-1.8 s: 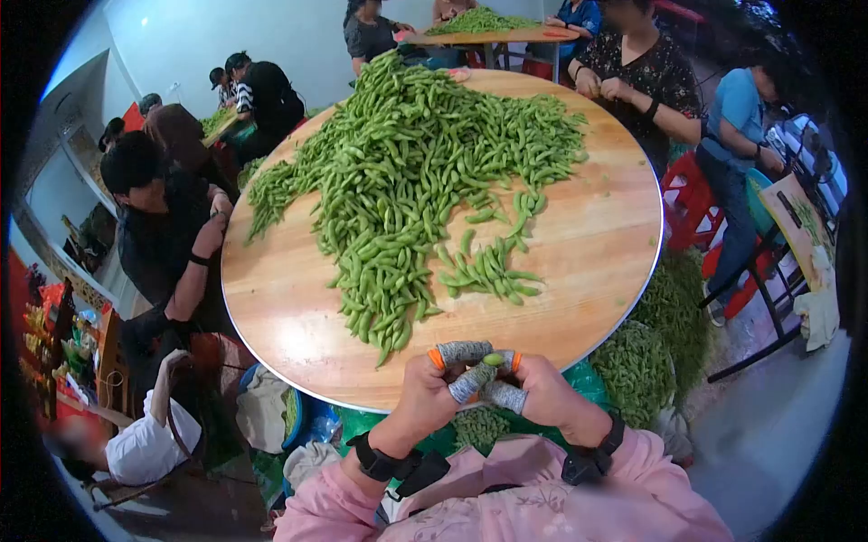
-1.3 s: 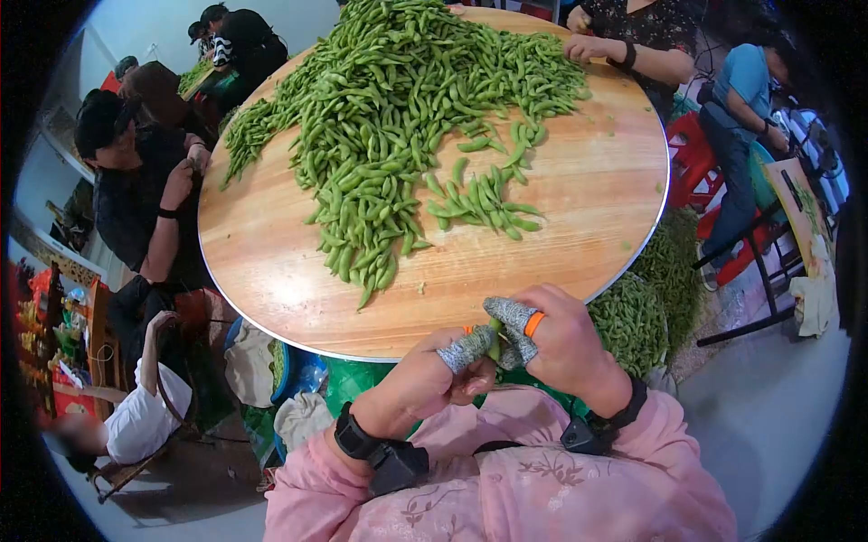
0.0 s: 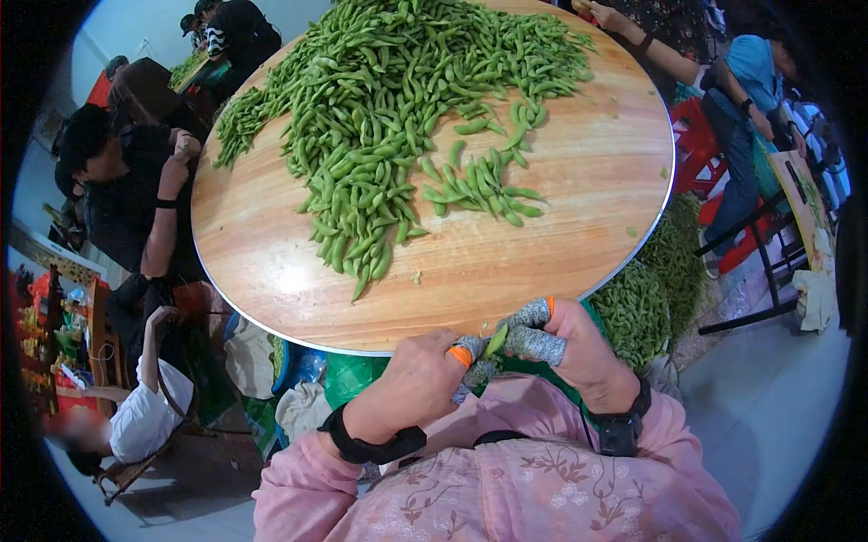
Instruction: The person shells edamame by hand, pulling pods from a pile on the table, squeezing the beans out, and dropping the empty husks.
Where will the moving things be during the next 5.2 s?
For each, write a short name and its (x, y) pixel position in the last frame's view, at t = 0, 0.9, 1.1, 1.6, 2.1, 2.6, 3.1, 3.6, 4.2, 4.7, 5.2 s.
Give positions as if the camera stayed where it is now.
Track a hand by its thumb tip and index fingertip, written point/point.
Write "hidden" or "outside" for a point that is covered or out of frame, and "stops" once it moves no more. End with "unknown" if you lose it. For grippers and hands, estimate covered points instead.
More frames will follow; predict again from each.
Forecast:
green edamame pod: (498, 340) (502, 340) (506, 338) (513, 334) (511, 343) (504, 351) (500, 346) (502, 345) (495, 340) (510, 368) (506, 347)
left hand: (466, 382)/(474, 352) (494, 355)/(502, 368) (493, 349)/(502, 362) (506, 354)/(516, 355) (496, 339)/(507, 363) (481, 340)/(500, 371) (490, 360)/(485, 330) (502, 352)/(494, 334) (478, 338)/(474, 317) (494, 361)/(507, 357) (502, 358)/(489, 328)
right hand: (511, 342)/(502, 340) (517, 343)/(502, 333) (525, 342)/(510, 332) (532, 337)/(519, 328) (531, 339)/(518, 331) (521, 350)/(505, 341) (516, 341)/(508, 339) (517, 351)/(510, 344) (517, 342)/(504, 323) (522, 358)/(508, 345) (524, 335)/(509, 319)

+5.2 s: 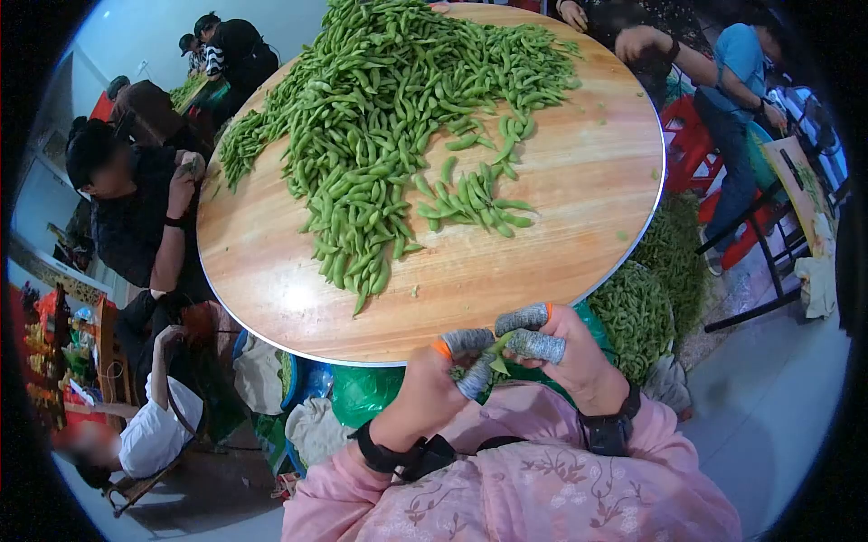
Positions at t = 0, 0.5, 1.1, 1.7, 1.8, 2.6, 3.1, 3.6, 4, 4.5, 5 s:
green edamame pod: (498, 352) (496, 346) (491, 354) (491, 343) (484, 342) (499, 353) (496, 357) (487, 354) (494, 359) (490, 362) (590, 321)
left hand: (495, 363)/(482, 335) (490, 365)/(486, 336) (473, 366)/(478, 336) (486, 360)/(494, 333) (476, 359)/(478, 335) (471, 371)/(485, 344) (477, 373)/(481, 351) (491, 374)/(489, 362) (480, 373)/(474, 350) (481, 358)/(490, 355) (473, 372)/(487, 354)
right hand: (514, 340)/(500, 326) (523, 325)/(501, 324) (502, 351)/(489, 332) (513, 347)/(500, 326) (522, 341)/(513, 319) (515, 345)/(503, 350) (508, 359)/(499, 360) (502, 361)/(497, 360) (506, 361)/(499, 353) (507, 363)/(502, 356) (607, 316)/(600, 300)

